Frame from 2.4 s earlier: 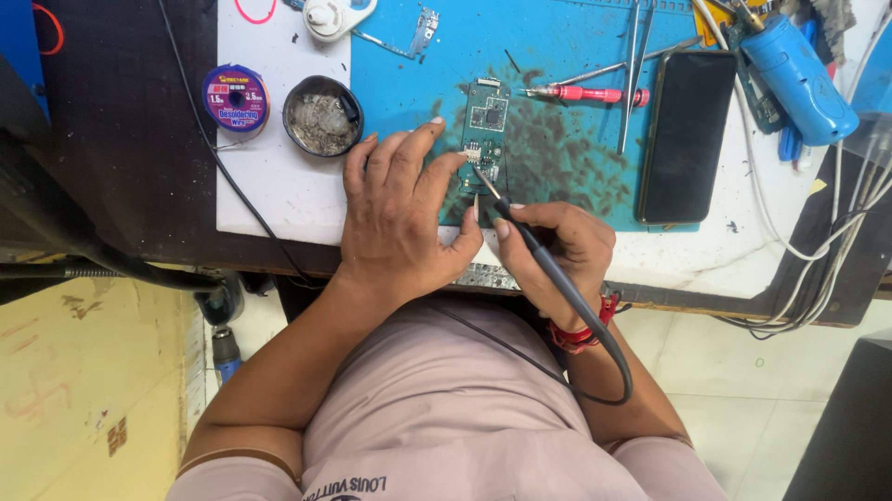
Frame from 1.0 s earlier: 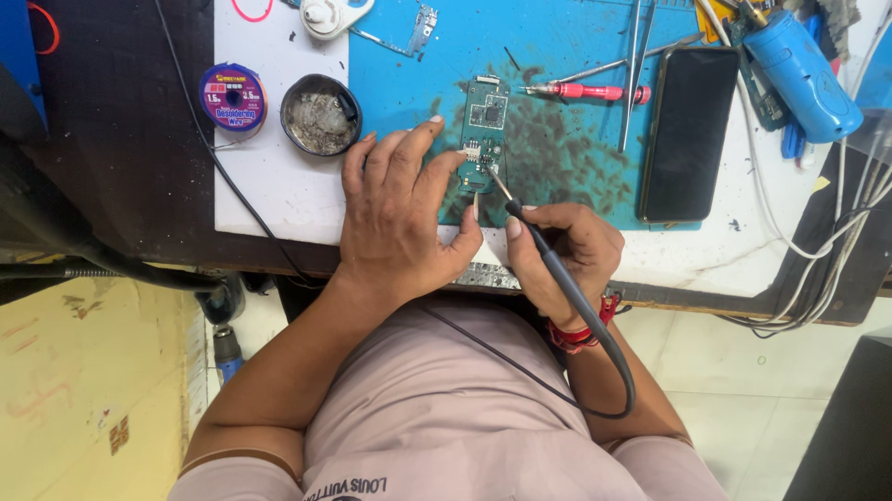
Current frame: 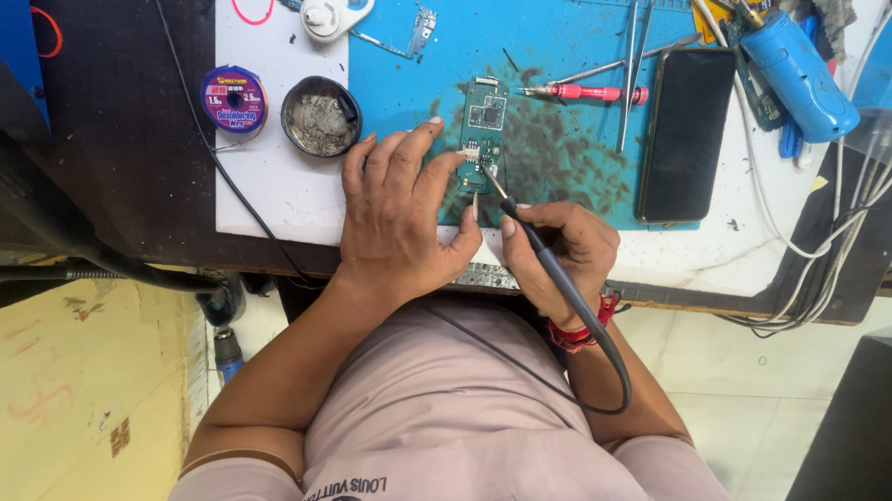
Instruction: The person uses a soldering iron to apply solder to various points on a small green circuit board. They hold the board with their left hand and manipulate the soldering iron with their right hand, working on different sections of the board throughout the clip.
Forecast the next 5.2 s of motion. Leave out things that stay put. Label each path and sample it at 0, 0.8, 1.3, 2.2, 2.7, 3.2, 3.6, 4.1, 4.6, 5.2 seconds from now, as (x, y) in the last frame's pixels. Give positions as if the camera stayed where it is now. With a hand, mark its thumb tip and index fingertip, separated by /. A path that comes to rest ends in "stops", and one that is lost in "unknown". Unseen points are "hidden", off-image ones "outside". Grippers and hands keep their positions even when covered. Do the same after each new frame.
black-handled soldering iron: (545, 256) (547, 256) (547, 256) (549, 257) (550, 257) (550, 256) (562, 259) (570, 260) (553, 261) (550, 260)
left hand: (469, 211)/(456, 156) (470, 210)/(456, 156) (470, 210)/(456, 156) (469, 209)/(455, 155) (469, 210)/(456, 156) (469, 209)/(456, 155) (472, 211)/(456, 155) (469, 209)/(459, 139) (465, 202)/(456, 157) (465, 202)/(456, 158)
right hand: (510, 218)/(523, 210) (512, 218)/(525, 211) (516, 216)/(529, 211) (518, 216)/(531, 213) (519, 216)/(533, 212) (518, 215)/(531, 212) (530, 217)/(544, 212) (537, 219)/(553, 212) (515, 221)/(527, 217) (512, 222)/(525, 217)

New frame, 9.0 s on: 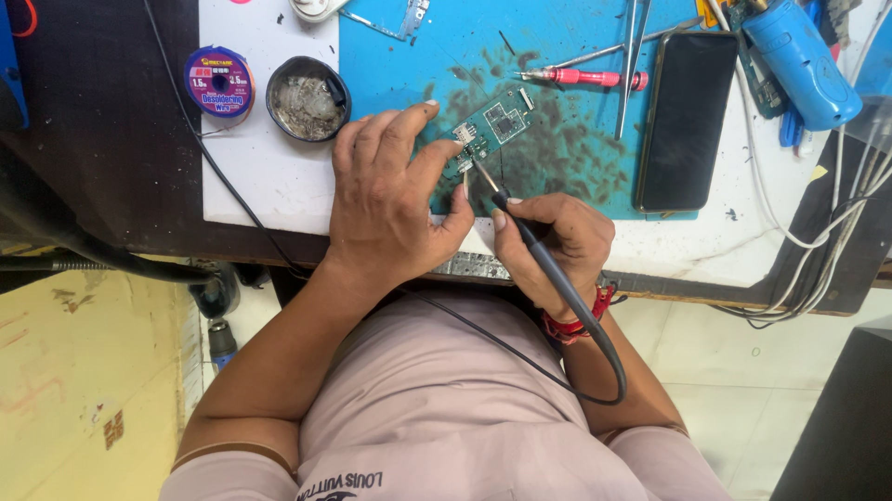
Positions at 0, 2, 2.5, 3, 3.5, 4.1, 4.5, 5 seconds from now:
right hand: (502, 211)/(516, 207) (502, 211)/(516, 207) (500, 214)/(516, 207) (498, 215)/(513, 208) (498, 217)/(512, 203) (499, 213)/(514, 201) (515, 212)/(528, 201) (523, 214)/(536, 215)

